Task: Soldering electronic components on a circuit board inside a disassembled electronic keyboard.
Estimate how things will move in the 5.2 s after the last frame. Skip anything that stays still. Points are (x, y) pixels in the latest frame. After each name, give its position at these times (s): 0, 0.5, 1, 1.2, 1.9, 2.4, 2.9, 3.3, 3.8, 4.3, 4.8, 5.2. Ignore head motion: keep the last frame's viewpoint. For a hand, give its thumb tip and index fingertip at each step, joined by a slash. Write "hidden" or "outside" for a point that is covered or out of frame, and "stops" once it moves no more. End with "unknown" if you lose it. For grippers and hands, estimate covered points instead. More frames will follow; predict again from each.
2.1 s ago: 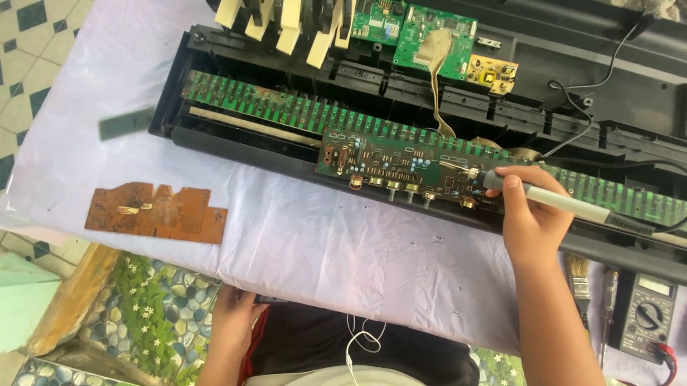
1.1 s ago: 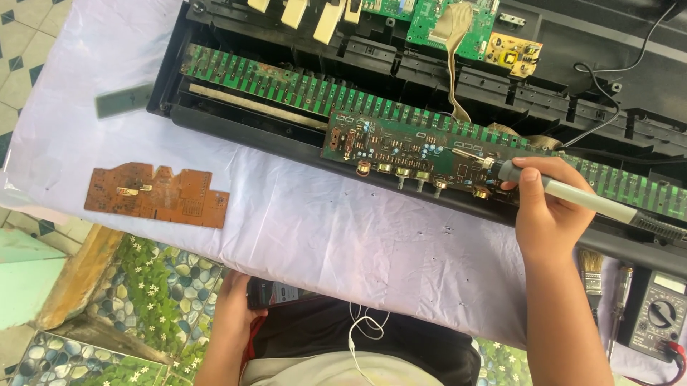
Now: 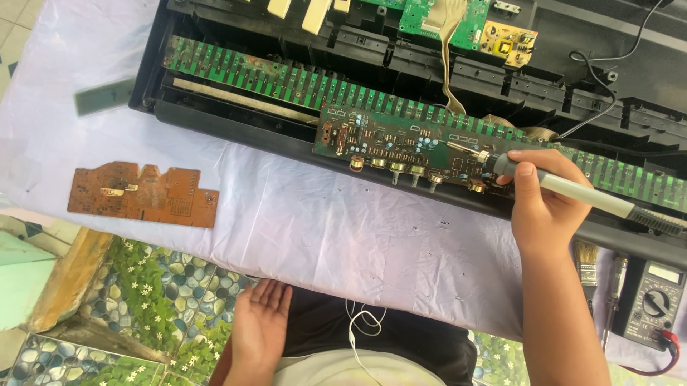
grey soldering iron: (557, 183) (557, 186) (559, 187) (567, 187) (540, 72) (476, 82) (475, 91) (474, 94) (469, 111) (453, 130) (431, 156) (402, 176)
left hand: (251, 287)/(265, 276) (268, 276)/(275, 267) (270, 273)/(272, 262) (234, 298)/(210, 282) (318, 72)/(348, 76) (350, 93)/(342, 103) (346, 94)/(342, 103) (346, 93)/(342, 102) (346, 92)/(343, 100) (348, 91)/(344, 98) (343, 88)/(345, 89) (332, 87)/(345, 83)
right hand: (522, 161)/(510, 161) (521, 161)/(509, 161) (521, 160)/(509, 161) (533, 164)/(518, 161) (510, 64)/(475, 87) (436, 76)/(420, 94) (439, 79)/(425, 91) (435, 85)/(423, 97) (423, 98)/(416, 109) (401, 113)/(401, 119) (381, 135)/(385, 131) (364, 151)/(373, 143)

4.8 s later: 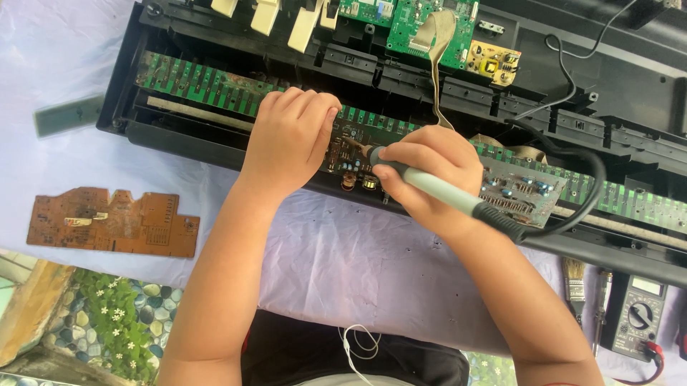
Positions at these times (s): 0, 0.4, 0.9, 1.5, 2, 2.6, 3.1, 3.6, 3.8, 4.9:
grey soldering iron: (429, 186) (399, 207) (415, 188) (428, 181) (435, 168) (440, 170) (429, 175) (430, 173) (430, 174) (440, 167)
left hand: (333, 111)/(335, 111) (322, 110)/(336, 105) (309, 116)/(338, 104) (308, 113)/(340, 103) (305, 114)/(341, 105) (321, 108)/(340, 112) stops
right hand: (377, 164)/(380, 158) (359, 180)/(368, 171) (369, 172)/(370, 161) (379, 161)/(380, 157) (388, 147)/(384, 149) (394, 152)/(389, 149) (377, 154)/(380, 154) (380, 153)/(380, 156) (380, 153)/(380, 155) (387, 148)/(388, 151)

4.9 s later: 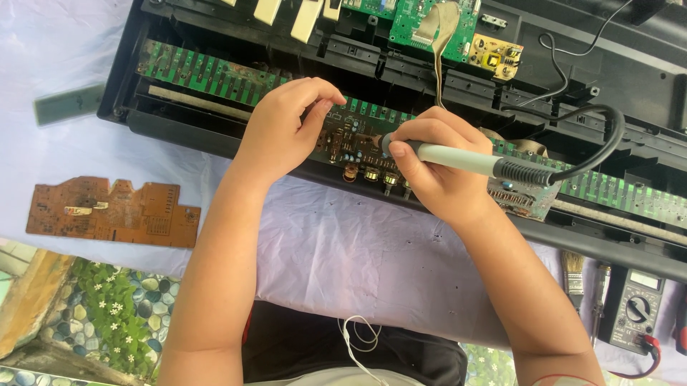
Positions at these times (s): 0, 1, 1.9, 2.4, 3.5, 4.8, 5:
grey soldering iron: (444, 155) (431, 159) (473, 207) (482, 215) (483, 225) (479, 241) (478, 240)
left hand: (329, 98)/(342, 103) (329, 97)/(343, 103) (320, 102)/(341, 114) stops
right hand: (391, 135)/(392, 139) (377, 147)/(382, 150) (428, 194)/(426, 181) (444, 195)/(439, 180) (443, 205)/(442, 190) (439, 208)/(444, 198) (437, 209)/(441, 199)

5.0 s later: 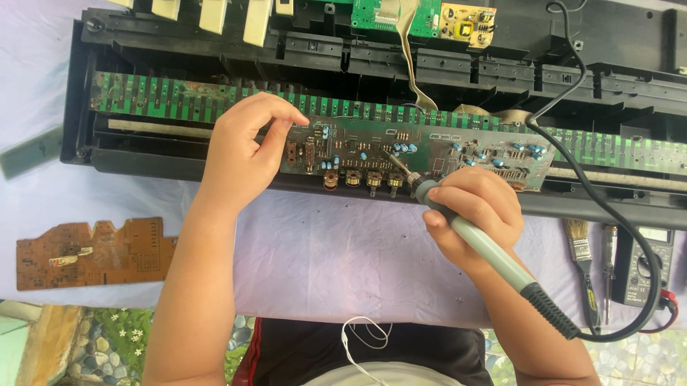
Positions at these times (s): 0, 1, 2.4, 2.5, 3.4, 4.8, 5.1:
grey soldering iron: (472, 236) (456, 245) (495, 222) (485, 225) (478, 235) (501, 162) (484, 72)
right hand: (424, 210)/(429, 195) (413, 223)/(423, 201) (459, 209)/(464, 182) (446, 210)/(456, 184) (433, 218)/(445, 191) (439, 154)/(432, 147) (440, 72)/(422, 100)

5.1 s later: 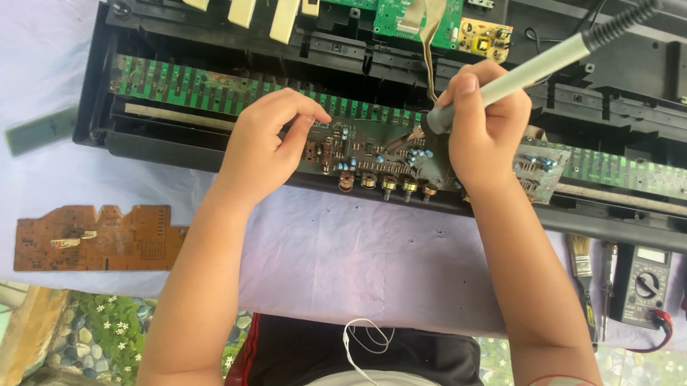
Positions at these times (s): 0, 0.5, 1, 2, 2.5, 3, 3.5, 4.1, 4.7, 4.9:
grey soldering iron: (510, 81) (512, 90) (503, 109) (522, 117) (524, 112) (516, 131) (533, 123) (517, 156) (501, 153) (511, 150)
right hand: (467, 78)/(444, 104) (472, 81)/(450, 106) (451, 93)/(432, 120) (477, 95)/(453, 121) (482, 89)/(457, 116) (463, 107)/(444, 133) (487, 98)/(463, 121) (459, 120)/(445, 146) (451, 116)/(442, 145) (459, 115)/(446, 143)

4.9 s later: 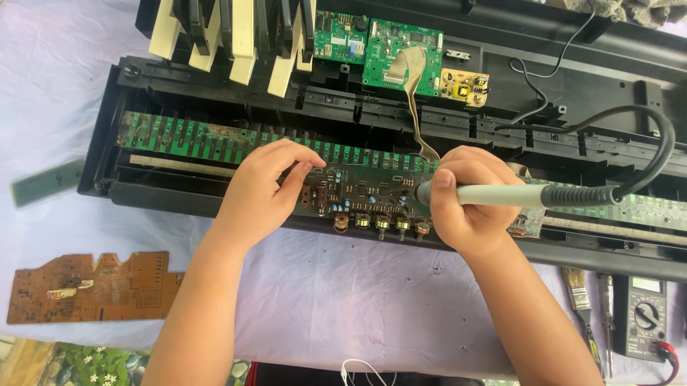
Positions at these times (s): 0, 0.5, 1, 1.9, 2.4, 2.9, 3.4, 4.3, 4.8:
grey soldering iron: (492, 195) (486, 188) (488, 180) (501, 184) (483, 204) (534, 233) (523, 237) (508, 257) (527, 277)
right hand: (442, 165)/(433, 188) (441, 162)/(432, 186) (448, 155)/(437, 183) (458, 157)/(447, 186) (445, 176)/(439, 197) (506, 206)/(476, 212) (501, 214)/(476, 215) (463, 222)/(451, 232) (485, 246)/(471, 247)

